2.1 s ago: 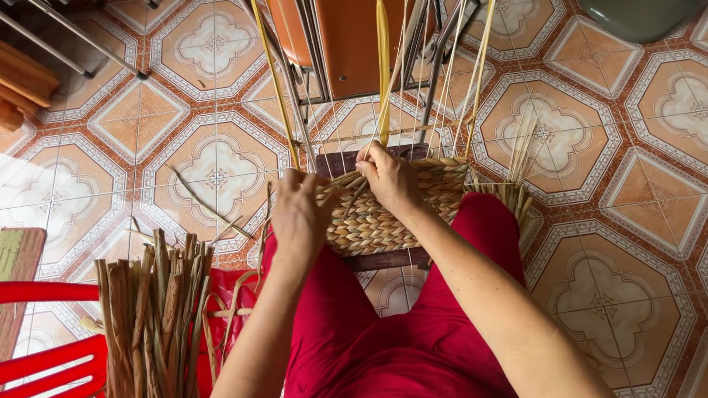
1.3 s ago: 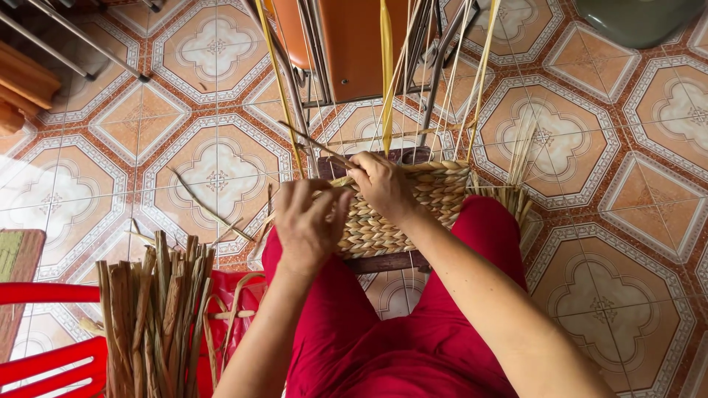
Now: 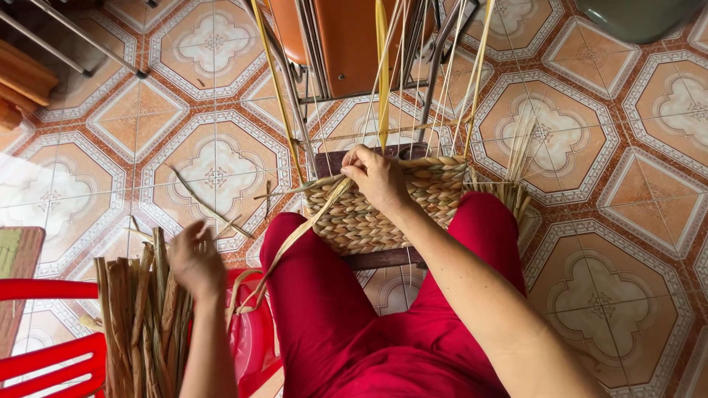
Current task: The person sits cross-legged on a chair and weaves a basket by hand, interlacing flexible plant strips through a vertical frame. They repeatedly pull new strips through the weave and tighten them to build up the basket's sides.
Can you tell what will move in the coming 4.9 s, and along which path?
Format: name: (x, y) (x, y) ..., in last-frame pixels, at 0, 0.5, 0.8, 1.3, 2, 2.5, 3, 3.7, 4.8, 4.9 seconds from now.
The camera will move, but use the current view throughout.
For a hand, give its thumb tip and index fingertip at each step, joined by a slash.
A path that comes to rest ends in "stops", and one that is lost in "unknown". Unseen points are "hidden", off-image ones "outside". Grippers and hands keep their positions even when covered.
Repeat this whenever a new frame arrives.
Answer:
dried plant strip: hidden hidden hidden (129, 304) (188, 268) (252, 262) (221, 256) (226, 246) (252, 277) (248, 279)
left hand: (210, 230)/(206, 224) (184, 284)/(174, 284) (166, 273)/(157, 277) (57, 252)/(64, 244) (301, 222)/(297, 183) (347, 182)/(342, 171) (344, 170)/(334, 172) (327, 187)/(330, 174) (311, 174)/(299, 156) (300, 182)/(296, 177)
right hand: (344, 167)/(348, 166) (344, 168)/(347, 167) (344, 168)/(347, 167) (345, 167)/(348, 166) (348, 168)/(350, 166) (362, 186)/(367, 182) (357, 186)/(363, 185) (353, 151)/(353, 152) (335, 169)/(328, 166) (330, 169)/(329, 165)

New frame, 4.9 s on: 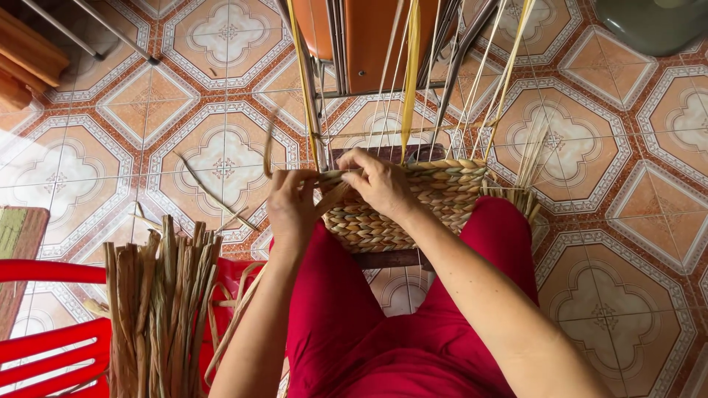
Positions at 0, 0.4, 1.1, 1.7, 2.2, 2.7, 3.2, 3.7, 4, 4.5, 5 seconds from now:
woven basket on wire frame: (403, 207) (404, 208) (407, 209) (405, 208) (404, 209) (403, 206) (405, 208) (405, 208) (407, 211) (403, 212) (379, 221)
dried plant strip: (260, 276) (266, 266) (262, 262) (214, 184) (204, 79) (219, 199) (219, 218) (207, 214) (217, 240) (303, 243) (291, 245)
left hand: (316, 180)/(312, 175) (346, 194)/(334, 187) (344, 185)/(336, 184) (327, 178)/(315, 168) (325, 156)/(328, 160) (325, 172)/(295, 160) (327, 198)/(307, 186) (300, 183)/(292, 172) (309, 175)/(311, 160) (310, 162)/(327, 161) (274, 177)/(277, 175)
right hand: (346, 168)/(346, 165) (346, 163)/(352, 160) (347, 162)/(352, 160) (334, 177)/(335, 174) (345, 164)/(343, 165) (333, 169)/(330, 165) (335, 162)/(339, 159) (320, 172)/(325, 171) (329, 164)/(334, 162) (324, 176)/(324, 174) (352, 181)/(341, 176)

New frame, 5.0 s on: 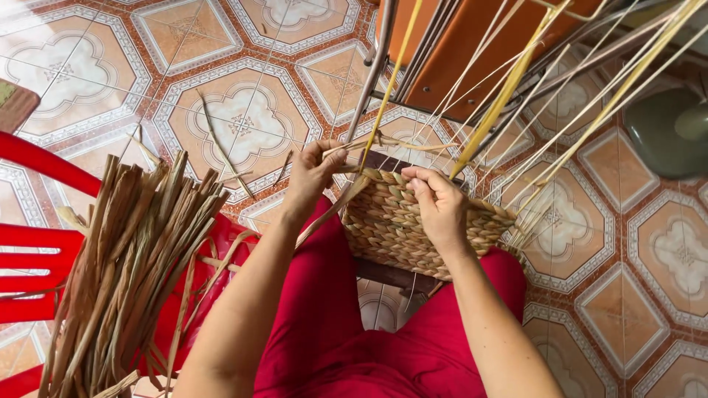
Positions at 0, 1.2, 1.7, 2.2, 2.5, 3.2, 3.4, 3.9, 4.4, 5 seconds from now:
woven basket on wire frame: (420, 224) (434, 231) (438, 229) (445, 229) (446, 228) (450, 232) (447, 234) (443, 227) (442, 231) (448, 229)
dried plant strip: (323, 217) (246, 213) (265, 161) (388, 120) (381, 118) (397, 114) (409, 120) (431, 193) (500, 263) (429, 311)
left hand: (333, 146)/(335, 145) (365, 190)/(358, 177) (367, 163)/(368, 155) (372, 170)/(383, 168) (382, 165)/(394, 166) (381, 165)/(390, 167) (379, 167)/(388, 166) (378, 171)/(380, 166) (366, 169)/(367, 171) (383, 178)/(395, 164)
right hand: (414, 178)/(405, 169) (351, 168)/(364, 158) (352, 167)/(350, 157) (399, 168)/(400, 163) (392, 158)/(400, 158) (422, 185)/(420, 182) (407, 196)/(405, 187) (428, 228)/(419, 223) (489, 259)/(483, 252) (426, 233)/(418, 222)

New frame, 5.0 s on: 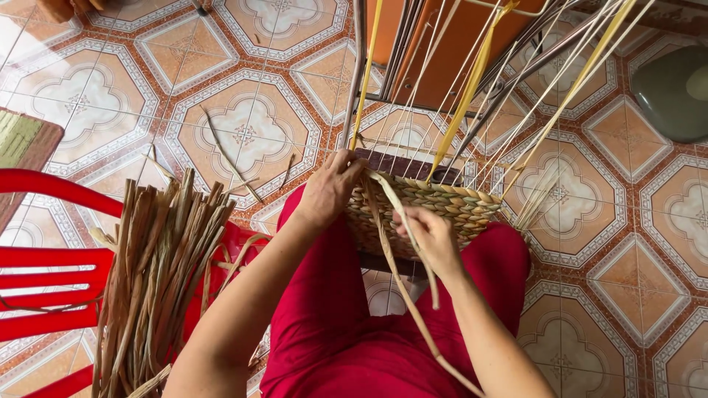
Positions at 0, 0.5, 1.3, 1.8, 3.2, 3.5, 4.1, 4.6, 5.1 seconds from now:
dried plant strip: (407, 298) (402, 287) (402, 283) (403, 287) (522, 111) (505, 99) (442, 197) (458, 206) (490, 210)
left hand: (354, 175)/(364, 159) (354, 172)/(357, 164) (360, 157)/(360, 155) (365, 167)/(365, 165) (374, 163)/(369, 157) (376, 158)/(374, 161) (380, 158)/(383, 161) (383, 155)/(378, 149) (388, 166)/(376, 166)
right hand: (403, 224)/(394, 214) (371, 174)/(375, 166) (379, 177)/(373, 175) (385, 177)/(392, 164) (396, 171)/(392, 167) (405, 174)/(398, 173) (421, 198)/(437, 201) (386, 199)/(395, 198) (408, 173)/(407, 172)

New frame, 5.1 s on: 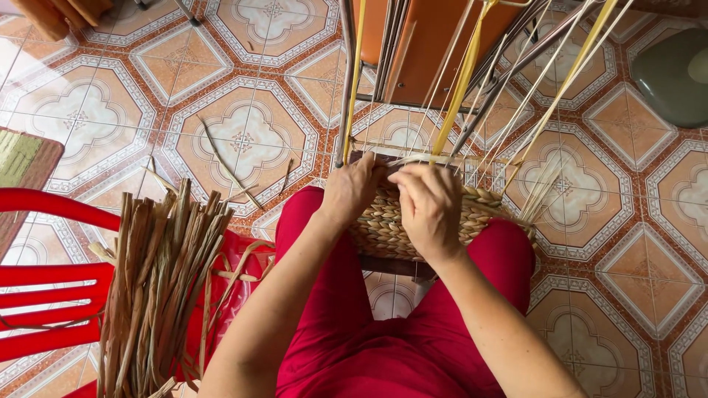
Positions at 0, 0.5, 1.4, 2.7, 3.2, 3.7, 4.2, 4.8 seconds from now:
dried plant strip: (487, 209) (472, 203) (413, 215) (469, 234) (409, 227) (399, 225) (407, 228) (414, 214)
left hand: (383, 169)/(371, 169) (388, 166)/(381, 164) (388, 164)/(384, 163) (388, 170)/(387, 164) (399, 168)/(389, 170) (408, 175)/(399, 172) (399, 175)/(395, 163) (412, 180)/(397, 175)
right hand: (401, 175)/(401, 175) (397, 183)/(395, 178) (409, 206)/(416, 200) (413, 169)/(408, 155) (440, 194)/(415, 186) (428, 194)/(437, 185) (436, 201)/(450, 198) (438, 185)/(441, 183)

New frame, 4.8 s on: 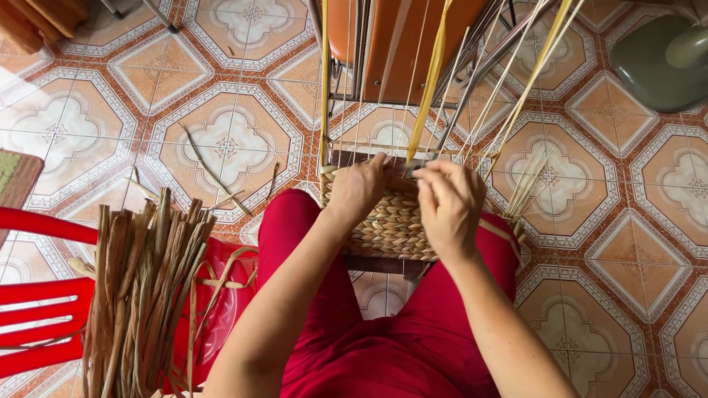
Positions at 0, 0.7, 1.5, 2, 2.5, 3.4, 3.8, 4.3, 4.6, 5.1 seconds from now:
dried plant strip: (396, 211) (405, 198) (406, 196) (407, 196) (409, 196) (443, 218) hidden hidden hidden hidden
dried plant strip: hidden hidden hidden hidden (186, 256) (354, 218) (436, 219) (493, 227) (502, 222) (494, 233)
left hand: (393, 176)/(378, 173) (393, 175)/(386, 165) (207, 261)/(194, 257) (199, 275)/(188, 274) (192, 254)/(187, 250) (398, 189)/(399, 177) (394, 175)/(393, 162) (388, 184)/(384, 182) (391, 188)/(386, 186) (395, 165)/(391, 157)
right hand: (417, 180)/(419, 178) (408, 184)/(416, 176) (416, 188)/(433, 193) (418, 187)/(433, 192) (419, 187)/(433, 192) (481, 185)/(476, 182) unknown

